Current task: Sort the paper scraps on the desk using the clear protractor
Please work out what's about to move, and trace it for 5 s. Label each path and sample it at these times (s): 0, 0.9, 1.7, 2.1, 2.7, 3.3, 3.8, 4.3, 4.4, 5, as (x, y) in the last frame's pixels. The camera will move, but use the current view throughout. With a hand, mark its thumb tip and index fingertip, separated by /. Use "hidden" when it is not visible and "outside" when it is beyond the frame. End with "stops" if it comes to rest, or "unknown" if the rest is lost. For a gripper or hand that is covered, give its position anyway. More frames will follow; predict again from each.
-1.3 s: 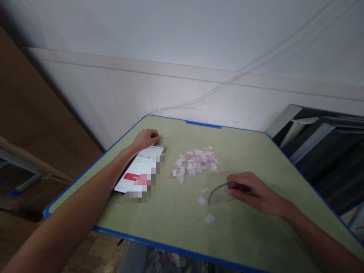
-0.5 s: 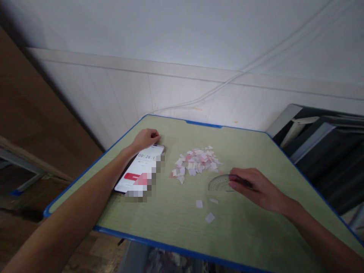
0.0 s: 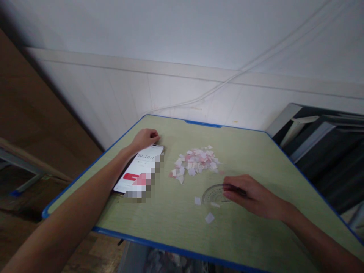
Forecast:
clear plastic protractor: (220, 193) (220, 212) (228, 211) (243, 246) (242, 256) (234, 249) (218, 210) (206, 181) stops
square white paper scrap: (197, 201) (205, 223) (225, 229) (243, 266) hidden hidden hidden hidden hidden hidden
square white paper scrap: (209, 218) (209, 219) (231, 241) (244, 272) hidden hidden hidden hidden hidden hidden
right hand: (221, 191)/(233, 199) (221, 209)/(232, 216) (233, 209)/(243, 213) (255, 243)/(268, 246) (258, 270)/(262, 261) (239, 248)/(252, 251) (225, 202)/(229, 211) (212, 181)/(211, 188) stops

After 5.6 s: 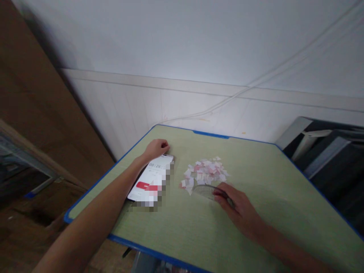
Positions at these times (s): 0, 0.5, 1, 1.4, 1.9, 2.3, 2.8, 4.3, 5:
clear plastic protractor: (209, 193) (207, 200) (214, 193) (212, 200) (217, 197) (214, 201) (206, 205) (236, 210) (238, 219)
small bunch of paper scraps: (189, 187) (186, 199) (193, 189) (191, 199) (190, 197) (194, 201) (201, 211) (218, 217) (225, 228)
right hand: (214, 197)/(214, 202) (213, 199)/(210, 204) (216, 197)/(214, 202) (217, 199)/(215, 204) (221, 199)/(221, 207) (219, 201)/(216, 208) (212, 205)/(211, 212) (237, 208)/(247, 221) (239, 214)/(250, 226)

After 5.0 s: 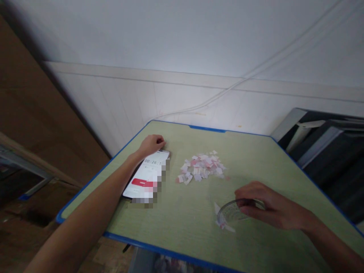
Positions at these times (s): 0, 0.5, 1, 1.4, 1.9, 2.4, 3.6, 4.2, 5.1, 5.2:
clear plastic protractor: (235, 211) (227, 209) (244, 246) (258, 259) (237, 208) (236, 199) (223, 213) (215, 214) (190, 214) (191, 215)
small bunch of paper scraps: (222, 220) (222, 223) (240, 263) (242, 265) (245, 267) stops
right hand: (236, 206)/(247, 217) (233, 205)/(243, 213) (254, 247)/(257, 244) (268, 268)/(267, 256) (241, 208)/(251, 213) (237, 197)/(250, 204) (225, 212)/(242, 216) (219, 213)/(230, 219) (197, 217)/(187, 202) (197, 218)/(186, 203)

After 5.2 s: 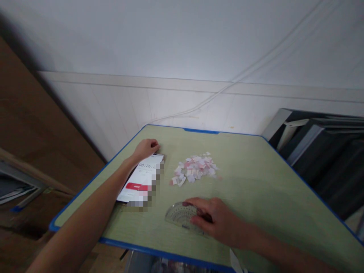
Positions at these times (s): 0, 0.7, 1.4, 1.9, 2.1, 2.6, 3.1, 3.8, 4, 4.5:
clear plastic protractor: (185, 217) (178, 235) (219, 192) (186, 224) (175, 228) (172, 237) (205, 238) (233, 255) (236, 259) (229, 158)
right hand: (192, 219)/(181, 205) (183, 239)/(174, 221) (222, 192)/(223, 190) (192, 222)/(184, 213) (180, 227)/(172, 213) (175, 239)/(166, 223) (211, 237)/(211, 230) (245, 268)/(249, 247) (243, 268)/(250, 251) (228, 160)/(226, 160)

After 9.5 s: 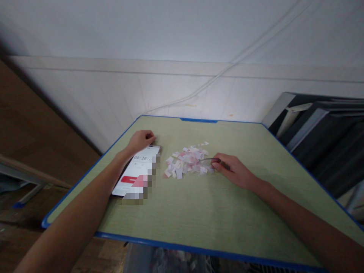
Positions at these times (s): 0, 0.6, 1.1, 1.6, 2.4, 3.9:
clear plastic protractor: (212, 165) (217, 160) (216, 162) (231, 168) (222, 183) (228, 179)
right hand: (211, 163)/(215, 170) (215, 157)/(220, 162) (214, 158)/(218, 161) (231, 164)/(236, 171) (224, 181)/(228, 188) (229, 177)/(238, 185)

